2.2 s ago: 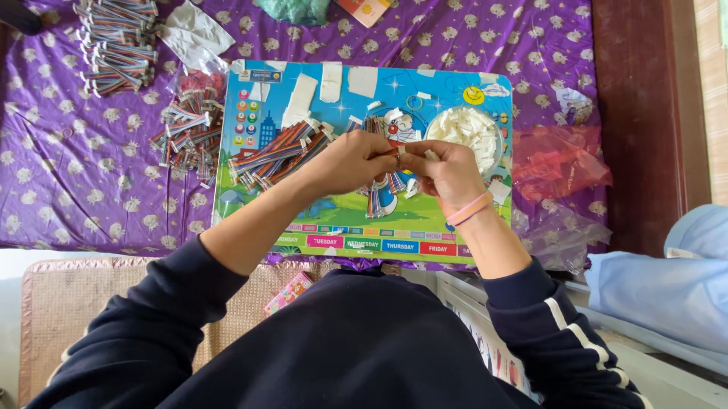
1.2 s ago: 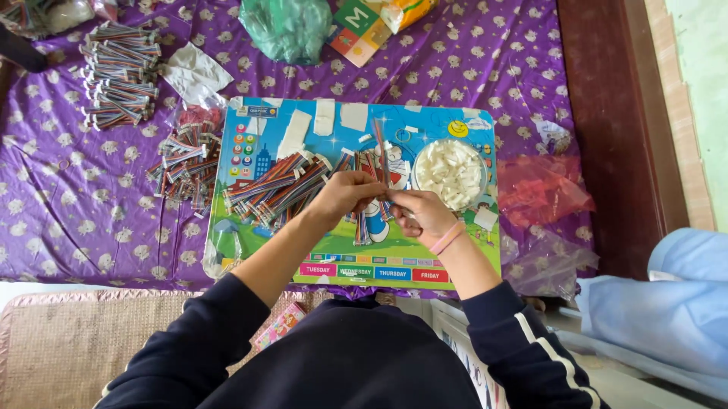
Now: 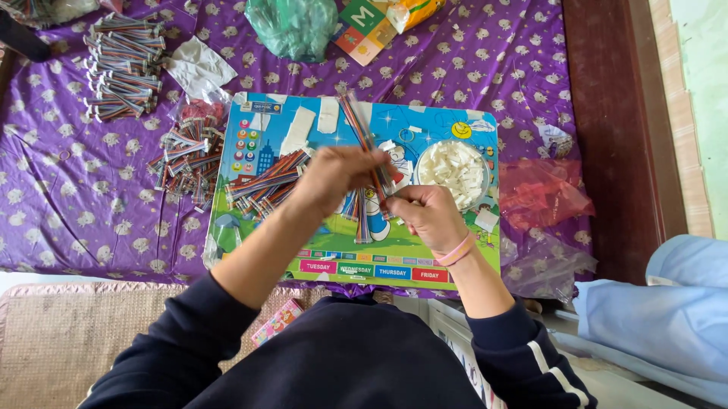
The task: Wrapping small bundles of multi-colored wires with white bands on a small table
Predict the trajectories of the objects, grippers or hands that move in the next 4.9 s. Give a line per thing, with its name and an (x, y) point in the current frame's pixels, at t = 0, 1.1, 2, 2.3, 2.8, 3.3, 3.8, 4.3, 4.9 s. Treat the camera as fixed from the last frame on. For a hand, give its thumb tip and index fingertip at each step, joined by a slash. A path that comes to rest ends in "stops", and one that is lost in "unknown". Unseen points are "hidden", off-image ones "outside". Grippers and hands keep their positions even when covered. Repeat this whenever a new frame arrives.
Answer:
multi-colored wire bundle: (366, 153) (354, 224) (341, 224) (340, 229) (334, 223) (327, 213) (327, 213) (330, 216) (328, 221)
small white connector: hidden hidden (397, 186) (404, 189) (388, 203) (387, 204) (387, 209) stops
left hand: (384, 152)/(390, 161) (387, 189)/(386, 193) (382, 200)/(386, 207) (381, 212)/(383, 217) (377, 213)/(380, 215) (371, 215)/(372, 217) (374, 216)/(374, 220) (382, 220)/(380, 223) (384, 217)/(384, 229)
right hand: (384, 203)/(387, 211) (385, 166)/(388, 182) (394, 193)/(386, 184) (383, 186)/(388, 186) (383, 199)/(379, 196) (393, 204)/(384, 198) (394, 210)/(385, 202) (395, 210)/(389, 204) (390, 215)/(390, 205)

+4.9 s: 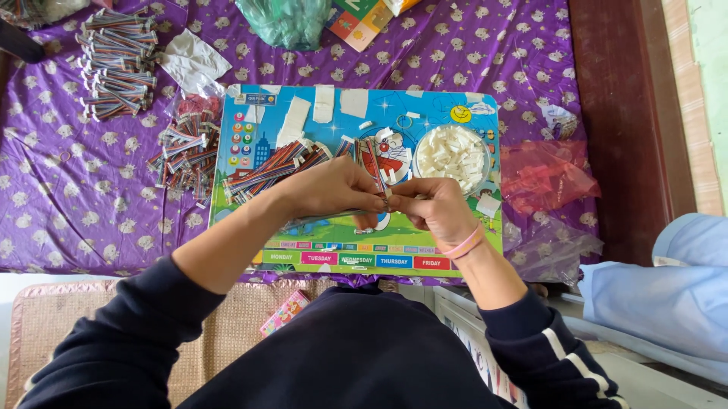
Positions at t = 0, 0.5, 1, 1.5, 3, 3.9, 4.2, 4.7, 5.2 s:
multi-colored wire bundle: (328, 211) (328, 205) (328, 203) (288, 176) hidden hidden hidden hidden hidden
multi-colored wire bundle: hidden hidden hidden (379, 175) (378, 133) (361, 157) (357, 204) (358, 219) (346, 209)
small white connector: (388, 198) (386, 196) (384, 192) (322, 159) hidden hidden hidden hidden hidden
left hand: (382, 205)/(383, 218) (378, 205)/(381, 216) (376, 190)/(377, 212) (318, 167)/(315, 158) (388, 175)/(390, 183) (355, 121)/(368, 126) (383, 154)/(387, 164) (386, 185)/(386, 189) (376, 170)/(381, 175)
right hand: (390, 203)/(389, 192) (384, 203)/(384, 193) (385, 195)/(387, 188) (424, 155)/(419, 167) (377, 194)/(383, 206) (377, 206)/(378, 213) (400, 177)/(397, 194) (384, 157)/(389, 177) (401, 149)/(384, 158)

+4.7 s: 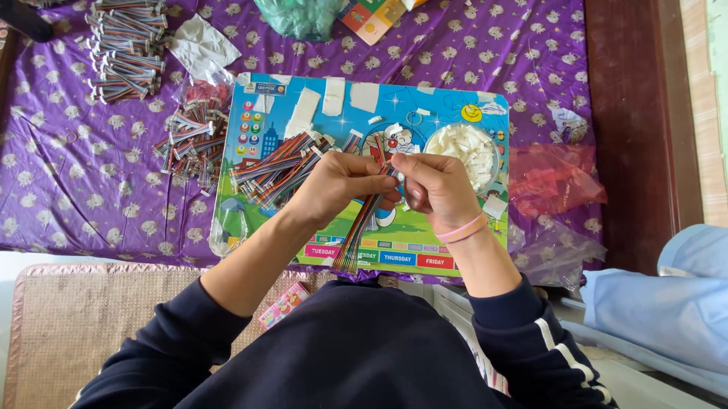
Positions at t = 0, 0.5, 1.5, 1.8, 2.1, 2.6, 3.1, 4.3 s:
multi-colored wire bundle: (364, 216) (352, 205) (324, 207) (325, 203) (323, 203) (324, 201) (324, 205) (321, 214)
small white connector: hidden hidden (392, 197) (390, 196) (390, 194) (389, 194) (386, 196) (382, 207)
left hand: (394, 183)/(394, 187) (385, 168)/(389, 173) (376, 203)/(379, 204) (376, 204)/(378, 206) (374, 204)/(376, 206) (375, 203)/(376, 206) (375, 207)/(376, 209) (372, 212)/(372, 224)
right hand: (393, 155)/(397, 175) (410, 148)/(393, 156) (400, 195)/(390, 188) (398, 196)/(389, 187) (398, 194)/(388, 185) (396, 194)/(386, 185) (391, 198)/(385, 190) (383, 210)/(382, 204)

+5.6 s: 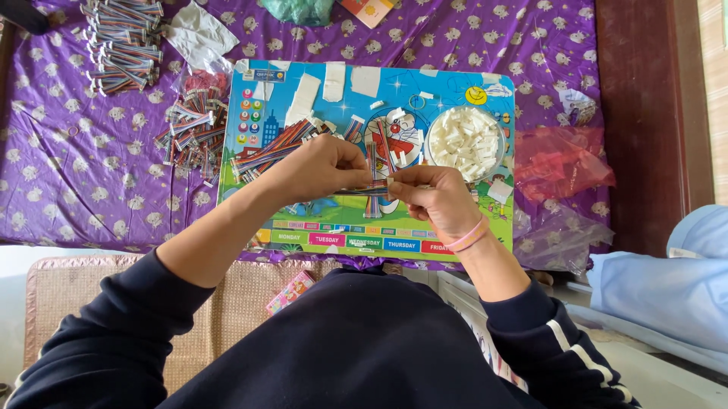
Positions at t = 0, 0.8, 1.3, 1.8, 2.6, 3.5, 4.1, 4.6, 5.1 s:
multi-colored wire bundle: (330, 191) (334, 178) (337, 168) (336, 163) (331, 165) (329, 159) (330, 170) (343, 151) (346, 152)
small white connector: (390, 186) (398, 176) (403, 172) (401, 169) (394, 169) (397, 168) (396, 170) (405, 163) (406, 163)
left hand: (367, 176)/(365, 185) (387, 176)/(377, 167) (382, 178)/(377, 181) (378, 173)/(373, 176) (377, 164)/(379, 173) (375, 174)/(361, 183) (380, 171)/(369, 180) (379, 200)/(390, 172) (373, 186)/(388, 183)
right hand: (389, 189)/(388, 183) (397, 175)/(393, 173) (406, 168)/(402, 171) (402, 167)/(400, 169) (397, 164)/(392, 167) (401, 165)/(396, 167) (397, 169)/(396, 171) (407, 159)/(405, 160) (408, 162)/(406, 163)

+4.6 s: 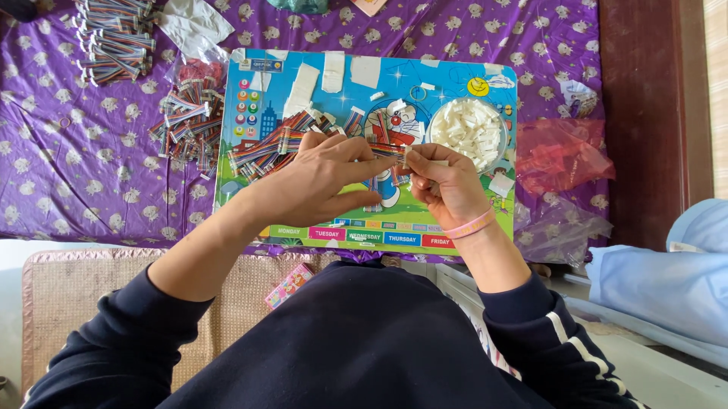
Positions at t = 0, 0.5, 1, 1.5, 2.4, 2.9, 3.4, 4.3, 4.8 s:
multi-colored wire bundle: (344, 144) (347, 145) (344, 137) (345, 131) (339, 163) (337, 172) (336, 173) (310, 157) hidden
multi-colored wire bundle: (373, 182) (373, 182) (373, 182) (373, 182) (373, 182) (373, 182) (373, 182) (374, 174) (398, 113)
small white connector: (407, 157) (408, 156) (408, 157) (410, 156) (403, 161) (398, 160) (395, 164) hidden hidden
left hand: (382, 196)/(392, 167) (376, 181)/(392, 178) (385, 164)/(374, 171) (387, 158)/(381, 165) (387, 162)/(373, 173) (377, 155)/(377, 170) (380, 162)/(372, 174) (375, 168)/(358, 178) (404, 156)/(410, 164)
right hand: (409, 153)/(407, 154) (410, 156)/(408, 157) (410, 155)/(408, 155) (410, 155)/(410, 157) (400, 164)/(401, 161) (402, 162)/(399, 158) (394, 166)/(395, 165) (402, 179)/(402, 194) (399, 169)/(397, 173)

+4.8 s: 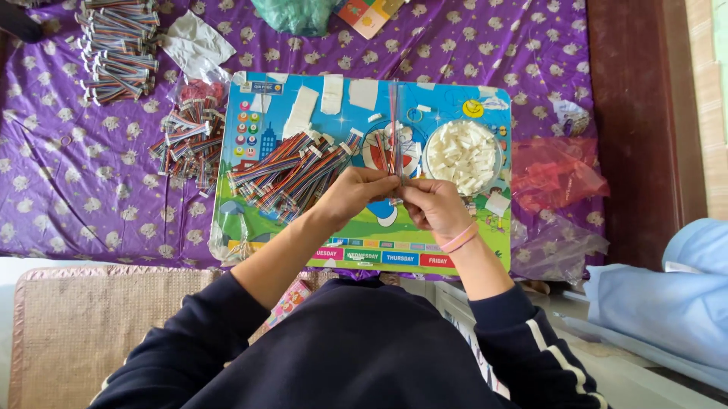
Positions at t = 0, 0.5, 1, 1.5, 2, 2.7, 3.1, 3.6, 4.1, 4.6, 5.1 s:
multi-colored wire bundle: (395, 136) (382, 155) (382, 209) (376, 212) (376, 211) (363, 212) (355, 219) (352, 222) (347, 226) (337, 223) (340, 223)
small white connector: hidden hidden hidden hidden hidden hidden (398, 189) (394, 193) (398, 206) (399, 211) (402, 212)
left hand: (401, 178)/(407, 185) (392, 146)/(400, 154) (415, 178)/(415, 182) (413, 180)/(415, 185) (421, 183)/(421, 191) (401, 185)/(405, 187) (389, 205)/(394, 206) (383, 208)/(386, 212) (389, 217)/(393, 218) (383, 221)/(386, 221) (389, 225)/(393, 224)
right hand: (396, 190)/(394, 194) (384, 208)/(387, 209) (413, 149)/(419, 177) (418, 158)/(415, 173) (416, 156)/(431, 194) (414, 160)/(405, 179) (409, 195)/(392, 178) (401, 195)/(392, 180) (394, 210)/(387, 201) (405, 210)/(392, 194) (410, 213)/(398, 197)

